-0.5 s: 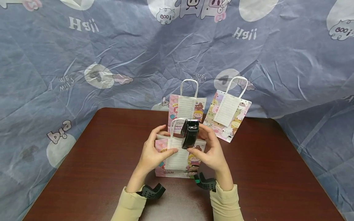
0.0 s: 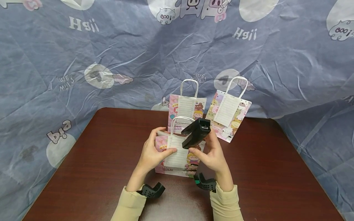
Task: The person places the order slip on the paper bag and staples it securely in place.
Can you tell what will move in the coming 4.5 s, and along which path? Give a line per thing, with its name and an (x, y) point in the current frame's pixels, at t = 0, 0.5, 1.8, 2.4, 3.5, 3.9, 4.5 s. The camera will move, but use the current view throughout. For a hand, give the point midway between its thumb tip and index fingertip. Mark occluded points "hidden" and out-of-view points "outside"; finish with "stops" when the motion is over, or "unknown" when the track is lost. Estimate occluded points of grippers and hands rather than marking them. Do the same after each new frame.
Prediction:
black stapler: (196, 133) (207, 126) (214, 128) (210, 129) (210, 138) (211, 143) (209, 147)
pink cartoon paper bag with order slip: (178, 155) (174, 148) (162, 136) (153, 132) (147, 126) stops
left hand: (174, 140) (168, 138) (154, 134) (145, 132) (139, 134) stops
right hand: (197, 136) (207, 130) (222, 128) (219, 129) (216, 136) (217, 141) (216, 143)

